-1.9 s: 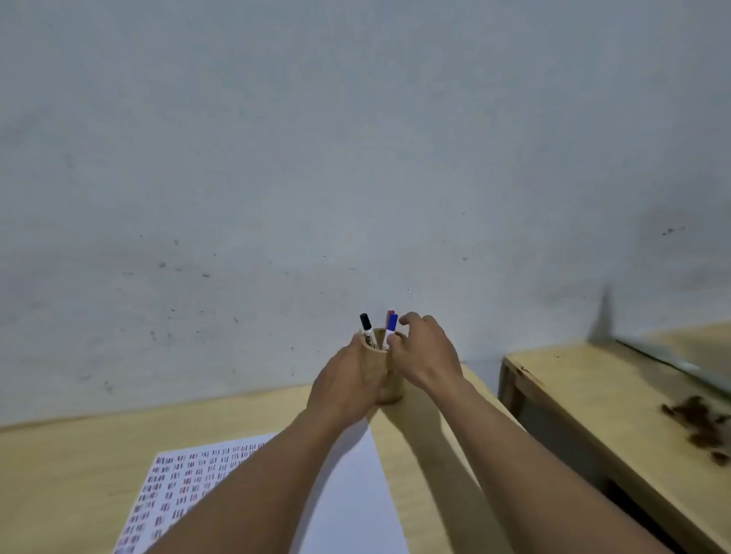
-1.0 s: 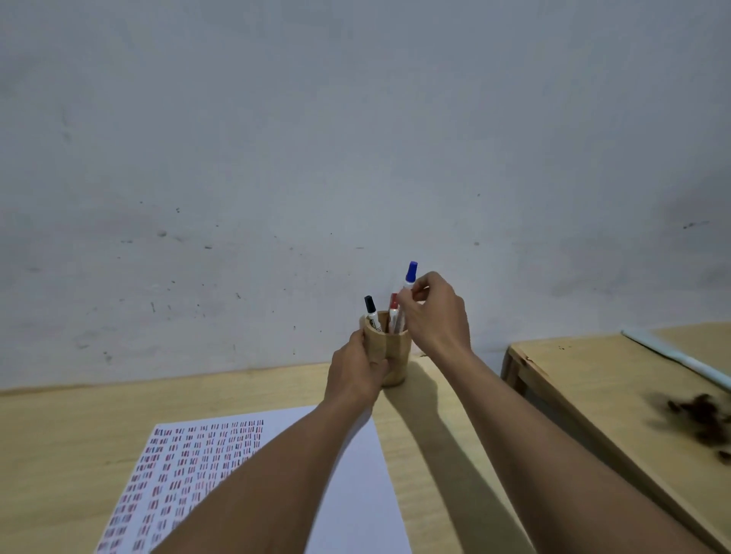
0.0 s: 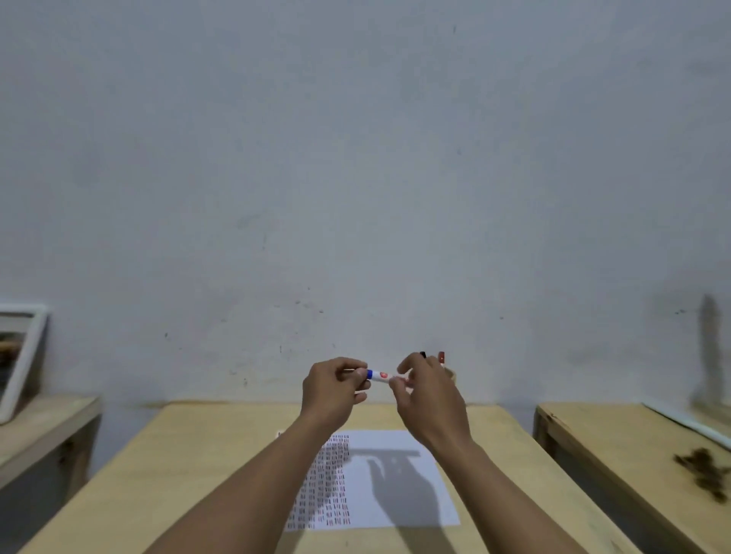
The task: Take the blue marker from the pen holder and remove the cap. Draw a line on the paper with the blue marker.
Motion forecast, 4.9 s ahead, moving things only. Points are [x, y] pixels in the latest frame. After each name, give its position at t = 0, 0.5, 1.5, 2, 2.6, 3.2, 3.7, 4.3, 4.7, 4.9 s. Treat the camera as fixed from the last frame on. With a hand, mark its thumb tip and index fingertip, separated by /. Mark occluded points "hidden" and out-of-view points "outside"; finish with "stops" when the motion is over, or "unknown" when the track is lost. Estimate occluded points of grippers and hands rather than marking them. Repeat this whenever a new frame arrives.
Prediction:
blue marker: [392, 378] [395, 412] [369, 415] [377, 411] [373, 433] [373, 435] [381, 425] [362, 421] [370, 413] [374, 411]
blue marker cap: [367, 375] [354, 405] [290, 431] [262, 442] [262, 442] [262, 442] [262, 442] [272, 439] [319, 417] [330, 414]
left hand: [359, 373]/[365, 371] [346, 405]/[352, 401] [254, 438]/[263, 424] [244, 448]/[242, 417] [254, 470]/[258, 444] [255, 470]/[259, 446] [248, 458]/[243, 440] [268, 437]/[275, 437] [314, 415]/[319, 415] [325, 410]/[331, 411]
right hand: [394, 373]/[397, 376] [365, 405]/[362, 411] [346, 415]/[341, 419] [358, 413]/[353, 423] [353, 445]/[360, 460] [354, 449]/[363, 467] [356, 432]/[360, 446] [344, 421]/[337, 431] [351, 405]/[345, 413] [354, 404]/[347, 412]

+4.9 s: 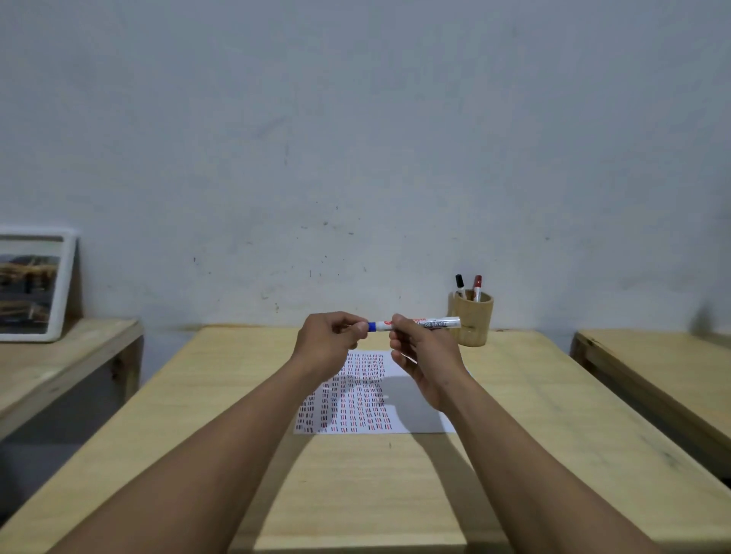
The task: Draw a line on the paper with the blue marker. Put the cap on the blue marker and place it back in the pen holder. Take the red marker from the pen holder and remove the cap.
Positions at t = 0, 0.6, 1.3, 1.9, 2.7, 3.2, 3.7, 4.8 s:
blue marker: [415, 324] [425, 314] [487, 269] [469, 292] stops
blue marker cap: [369, 327] [394, 309] [487, 241] [470, 281] [462, 280] stops
red marker: [476, 294] [476, 294] [476, 294] [476, 294] [485, 294] [499, 265] [466, 290] [423, 308]
red marker cap: [477, 281] [477, 281] [477, 281] [477, 281] [487, 276] [505, 236] [454, 284] [339, 313]
left hand: [362, 324]/[369, 326] [386, 300]/[393, 305] [456, 306]/[441, 297] [482, 324]/[465, 308] [480, 322]/[461, 305] [469, 314]/[440, 280] [450, 281]/[460, 275] [344, 315]/[337, 312]
right hand: [393, 318]/[386, 326] [416, 302]/[418, 306] [488, 263]/[486, 265] [469, 293]/[470, 299] [483, 291]/[486, 291] [498, 249]/[504, 244] [464, 292]/[456, 286] [395, 301]/[394, 308]

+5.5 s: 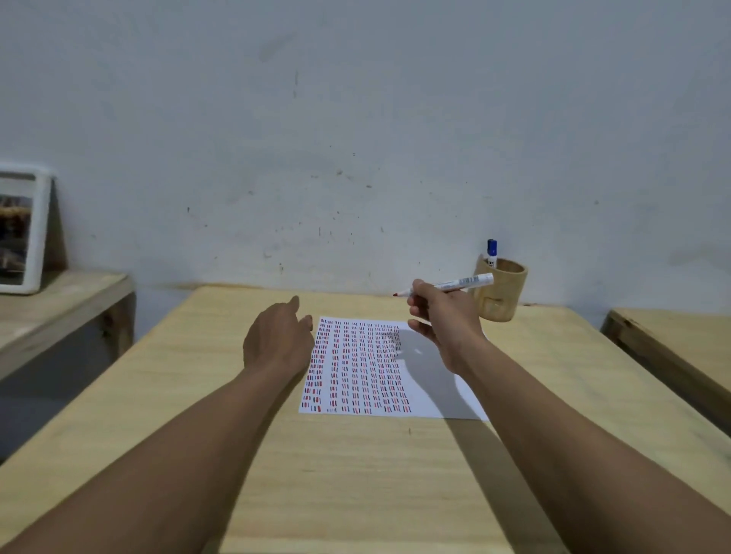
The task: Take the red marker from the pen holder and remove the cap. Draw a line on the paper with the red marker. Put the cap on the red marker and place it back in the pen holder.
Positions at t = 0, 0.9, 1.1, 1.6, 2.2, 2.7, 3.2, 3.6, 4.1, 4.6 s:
red marker: [445, 287] [437, 324] [437, 325] [446, 309] [437, 300] [476, 280] [482, 273] [475, 264] [526, 243] [517, 250]
red marker cap: hidden [309, 322] [309, 322] [309, 322] [352, 299] [406, 276] [427, 269] [451, 251] [520, 210] [523, 225]
left hand: [300, 314]/[292, 295] [296, 344]/[297, 325] [298, 345]/[297, 325] [299, 321]/[298, 292] [349, 293]/[351, 293] [397, 276]/[403, 276] [417, 266]/[425, 270] [445, 240]/[455, 248] [479, 246]/[479, 249] [512, 294]/[473, 262]
right hand: [414, 284]/[411, 292] [411, 332]/[416, 350] [412, 336]/[418, 354] [415, 313]/[418, 320] [418, 293]/[414, 301] [452, 272]/[451, 278] [457, 261]/[458, 271] [485, 266]/[475, 267] [524, 243]/[520, 260] [512, 249]/[514, 250]

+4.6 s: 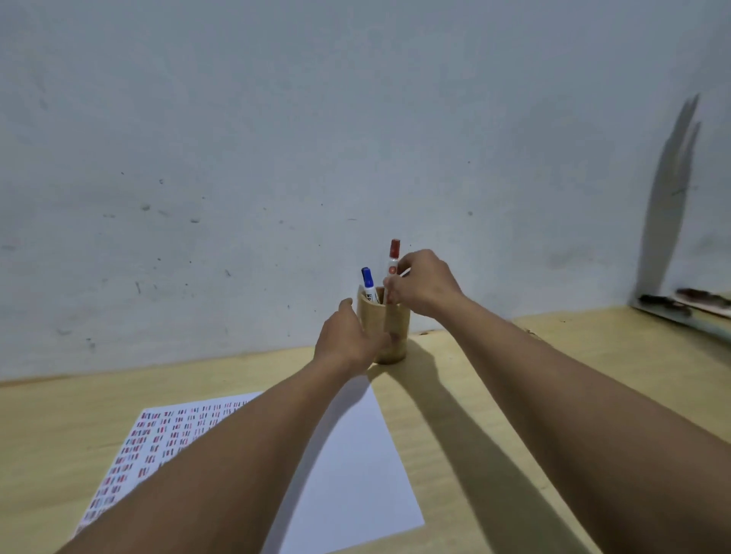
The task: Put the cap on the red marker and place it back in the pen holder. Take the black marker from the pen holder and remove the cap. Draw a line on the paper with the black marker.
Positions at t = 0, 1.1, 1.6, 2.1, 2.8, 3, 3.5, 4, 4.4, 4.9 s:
red marker: [392, 278] [369, 292] stops
red marker cap: [394, 248] [366, 277] stops
black marker: hidden [382, 294] [391, 264] [349, 275] [319, 304] [302, 311] [266, 350] [268, 352] [295, 387] [294, 396]
black marker cap: hidden [381, 277] [399, 231] [328, 252] [247, 298] [230, 309] [124, 398] [101, 432] [92, 436] [92, 436]
left hand: [394, 331]/[350, 297] [391, 331]/[369, 309] [385, 328]/[359, 299] [294, 248]/[300, 236] [234, 295]/[242, 291] [216, 312]/[225, 304] [116, 384]/[123, 378] [69, 435]/[84, 398] [61, 488]/[87, 440] [62, 489]/[87, 441]
right hand: [388, 276]/[390, 278] [381, 294]/[381, 280] [391, 245]/[397, 239] [338, 267]/[336, 266] [269, 282]/[255, 310] [248, 304]/[242, 316] [223, 354]/[215, 361] [231, 368]/[221, 374] [263, 410]/[268, 421] [262, 420]/[274, 440]

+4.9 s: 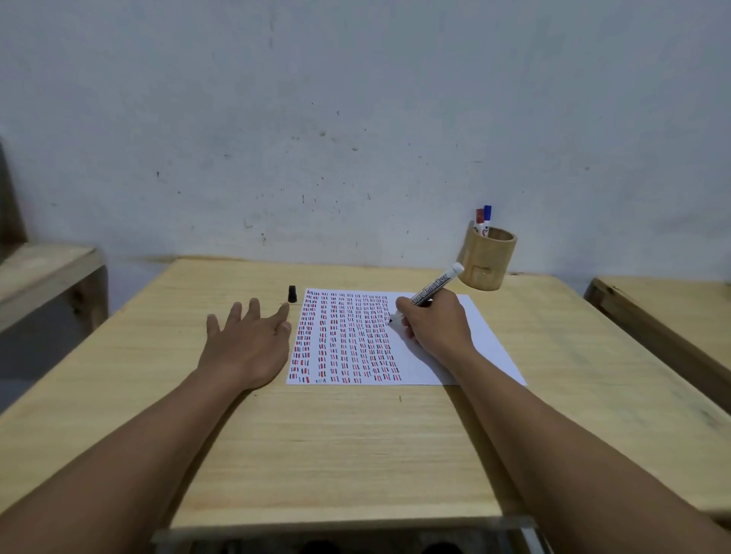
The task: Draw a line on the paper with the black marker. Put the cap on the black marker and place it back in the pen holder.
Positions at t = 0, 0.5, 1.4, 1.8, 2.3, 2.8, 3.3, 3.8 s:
black marker: [428, 292] [427, 293] [426, 276] [437, 258] [447, 251] [472, 238] [531, 195] [509, 224]
black marker cap: [292, 294] [292, 294] [302, 285] [368, 263] [390, 249] [443, 222] [534, 157] [515, 203]
left hand: [282, 320]/[284, 298] [283, 320]/[284, 299] [296, 279]/[307, 278] [360, 255]/[364, 257] [383, 242]/[387, 246] [440, 200]/[446, 207] [500, 248]/[484, 225] [500, 244]/[481, 244]
right hand: [404, 304]/[409, 321] [402, 306]/[408, 322] [402, 276]/[395, 282] [409, 251]/[403, 259] [412, 243]/[414, 254] [471, 251]/[463, 240] [531, 189]/[522, 196] [512, 221]/[507, 221]

